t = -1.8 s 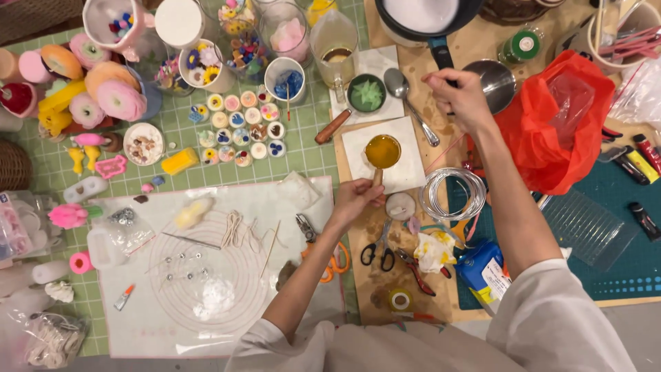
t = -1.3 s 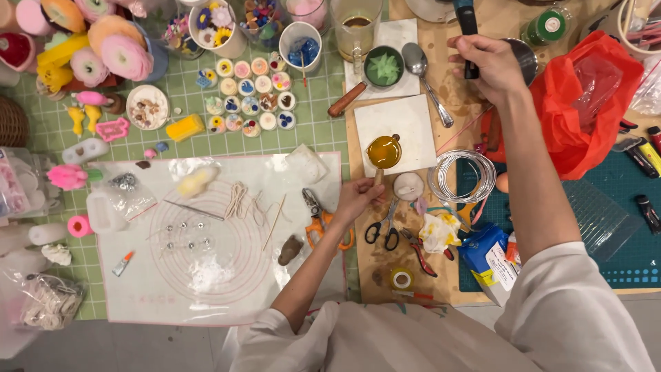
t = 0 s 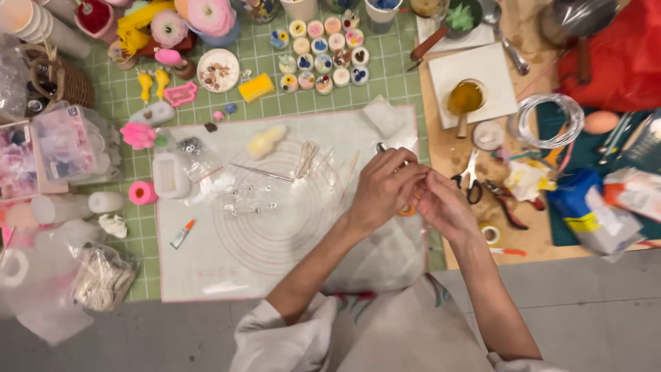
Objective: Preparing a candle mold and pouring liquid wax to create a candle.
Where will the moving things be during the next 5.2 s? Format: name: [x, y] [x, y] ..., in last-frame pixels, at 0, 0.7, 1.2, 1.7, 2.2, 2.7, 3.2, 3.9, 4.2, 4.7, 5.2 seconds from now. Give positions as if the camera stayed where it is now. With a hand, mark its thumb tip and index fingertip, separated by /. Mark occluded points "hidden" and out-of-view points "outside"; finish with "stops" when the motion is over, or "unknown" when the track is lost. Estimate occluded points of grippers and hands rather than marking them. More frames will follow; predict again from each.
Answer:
thin wooden skewer: [350, 174] [354, 160] [357, 151] [343, 133] [451, 64] [457, 66] [452, 64] [328, 190] [329, 189] [331, 191] [340, 201]
left hand: [418, 179]/[424, 169] [360, 197]/[351, 191] [351, 161]/[348, 156] [348, 134]/[346, 132] [447, 47]/[446, 54] [463, 50]/[452, 52] [434, 46]/[435, 53] [327, 192]/[327, 190] [332, 192]/[330, 191] [336, 195]/[332, 195] [345, 208]/[340, 206]
right hand: [433, 176]/[418, 175] [417, 210]/[409, 208] [405, 199]/[399, 193] [422, 163]/[415, 157] [422, 140]/[416, 133] [419, 142]/[414, 135] [421, 143]/[417, 135] [428, 153]/[425, 150] [430, 152]/[426, 150] [431, 152]/[429, 153] [430, 155]/[428, 157]

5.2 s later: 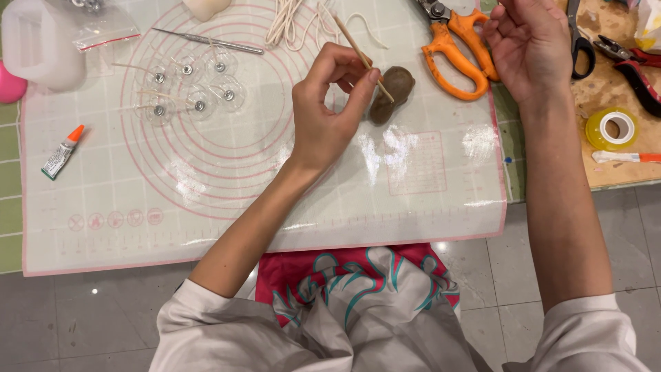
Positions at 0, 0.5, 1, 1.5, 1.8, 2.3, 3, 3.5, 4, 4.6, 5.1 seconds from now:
thin wooden skewer: [364, 58] [322, 47] [307, 59] [299, 63] [301, 64] [304, 66] [337, 59] [342, 48] stops
brown wax animal figurine: [391, 95] [391, 95] [391, 95] [391, 95] [391, 95] [391, 95] [402, 95] [406, 90] [402, 85] [402, 86] [399, 90]
left hand: [375, 72]/[364, 69] [342, 49]/[333, 49] [316, 34]/[312, 38] [319, 38]/[322, 36] [319, 39]/[324, 40] [324, 39]/[326, 34] [357, 74]/[349, 62] [401, 100]/[388, 100] [402, 99]/[389, 100] [400, 100]/[387, 101] [384, 84]/[375, 65]
right hand: outside [511, 1]/outside [421, 110]/[417, 98] [409, 107]/[407, 102] [408, 110]/[402, 103] [412, 112]/[400, 106] [421, 89]/[424, 75] [417, 92]/[410, 69] [410, 91]/[405, 68] [409, 92]/[404, 70] [404, 102]/[405, 63]

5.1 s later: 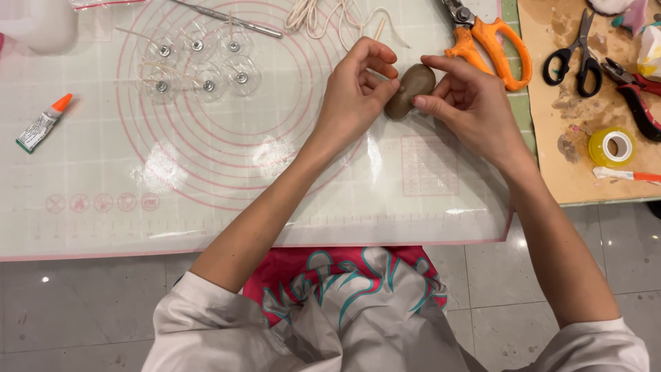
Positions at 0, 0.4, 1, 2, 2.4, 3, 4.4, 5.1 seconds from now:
brown wax animal figurine: [410, 90] [412, 89] [412, 77] outside outside [372, 13] [365, 44] [379, 5]
left hand: [397, 82]/[390, 61] [398, 83]/[394, 64] [405, 101]/[409, 34] outside [393, 5]/outside outside [357, 22]/[360, 21] [348, 14]/[349, 1]
right hand: [417, 103]/[420, 63] [416, 101]/[419, 62] [460, 69]/[457, 72] outside outside outside/[356, 2] outside/[357, 35] outside

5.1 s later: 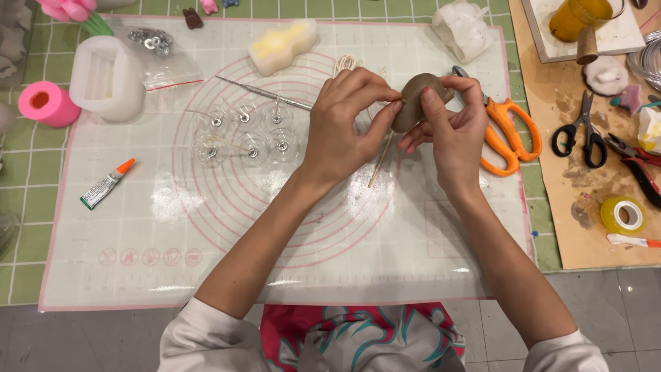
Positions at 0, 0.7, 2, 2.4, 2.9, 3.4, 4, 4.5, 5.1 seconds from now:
left hand: [395, 108]/[397, 100] [397, 109]/[394, 106] [406, 109]/[412, 96] [404, 101]/[413, 83] [403, 99]/[409, 79] [403, 106]/[415, 85] [405, 108]/[407, 94] [404, 107]/[405, 97] [401, 108]/[399, 99]
right hand: [429, 93]/[440, 86] [426, 99]/[446, 90] [436, 95]/[410, 112] [439, 94]/[415, 109] [456, 86]/[417, 94] [453, 88]/[415, 97] [439, 92]/[438, 66] [435, 96]/[441, 69] [432, 100]/[452, 71]

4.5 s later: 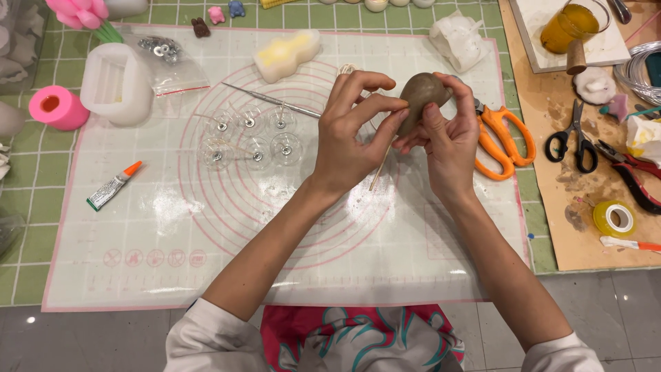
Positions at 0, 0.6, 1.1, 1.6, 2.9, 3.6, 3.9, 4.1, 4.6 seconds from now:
brown wax animal figurine: [421, 100] [424, 100] [426, 100] [426, 99] [445, 89] [445, 89] [449, 91] [449, 92] [457, 85]
left hand: [402, 114]/[403, 105] [399, 115]/[398, 106] [401, 116]/[398, 106] [400, 115]/[397, 106] [373, 101]/[381, 102] [376, 103]/[383, 102] [378, 103]/[383, 102] [378, 103]/[385, 102] [391, 116]/[405, 109]
right hand: [432, 104]/[436, 79] [428, 108]/[448, 80] [428, 109]/[447, 81] [426, 109]/[449, 81] [458, 87]/[452, 73] [453, 98]/[447, 74] [460, 96]/[451, 76] [461, 93]/[449, 77] [489, 75]/[455, 73]

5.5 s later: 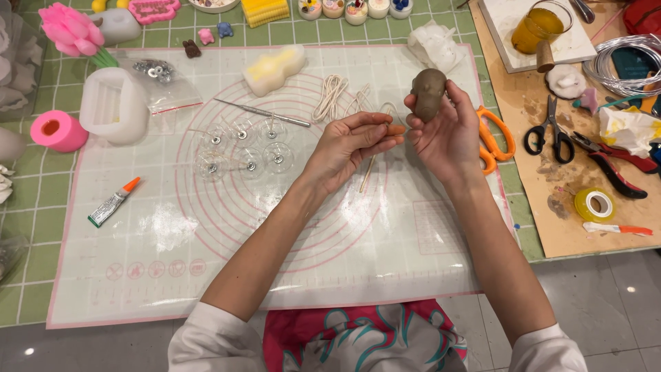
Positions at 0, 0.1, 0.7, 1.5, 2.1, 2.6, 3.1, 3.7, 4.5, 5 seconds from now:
glass cup of yellow wax with wooden handle: [540, 29] [540, 29] [540, 29] [540, 29] [540, 29] [540, 29] [540, 29] [534, 44] [516, 48] [516, 37]
brown wax animal figurine: [429, 93] [430, 93] [435, 102] [388, 73] [384, 81] [376, 85] stops
left hand: [379, 126]/[390, 118] [379, 126]/[391, 119] [403, 153]/[408, 151] [414, 190]/[421, 186] [403, 177]/[411, 177] [407, 170]/[409, 169] [386, 126]/[371, 137] [391, 137]/[386, 138] [146, 99]/[74, 50] [145, 124]/[73, 79]
right hand: [454, 82]/[421, 83] [454, 81]/[418, 87] [439, 83]/[430, 85] [375, 65]/[393, 52] [384, 68]/[402, 62] [466, 143]/[483, 125] [501, 135]/[510, 123] [544, 64]/[517, 76] [528, 66]/[507, 76] [539, 67]/[516, 78]

